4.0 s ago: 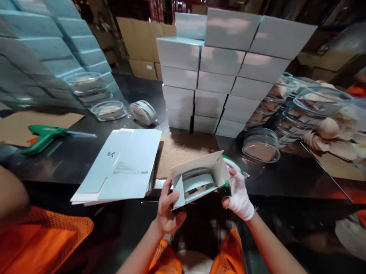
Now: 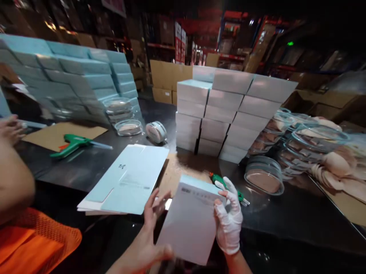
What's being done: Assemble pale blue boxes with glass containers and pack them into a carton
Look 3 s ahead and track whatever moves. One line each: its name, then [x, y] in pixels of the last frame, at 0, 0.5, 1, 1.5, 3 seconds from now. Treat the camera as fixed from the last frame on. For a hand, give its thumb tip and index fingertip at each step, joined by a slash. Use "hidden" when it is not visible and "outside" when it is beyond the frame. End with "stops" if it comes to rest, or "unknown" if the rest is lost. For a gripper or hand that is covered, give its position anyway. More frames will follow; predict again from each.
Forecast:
pale blue box: [190, 221] [190, 138] [189, 81] [189, 81] hidden
right hand: [214, 199]/[216, 190] [271, 206]/[273, 199] [270, 212]/[272, 206] [262, 221]/[266, 207] unknown

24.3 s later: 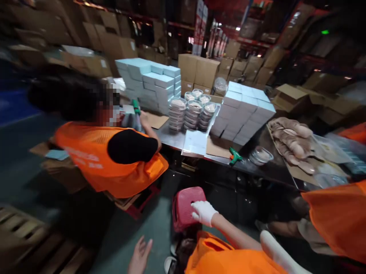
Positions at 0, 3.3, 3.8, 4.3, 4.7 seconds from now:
right hand: [192, 216]/[190, 210] [234, 121]/[231, 120] [192, 196]/[191, 205] outside [99, 248]/[66, 270]

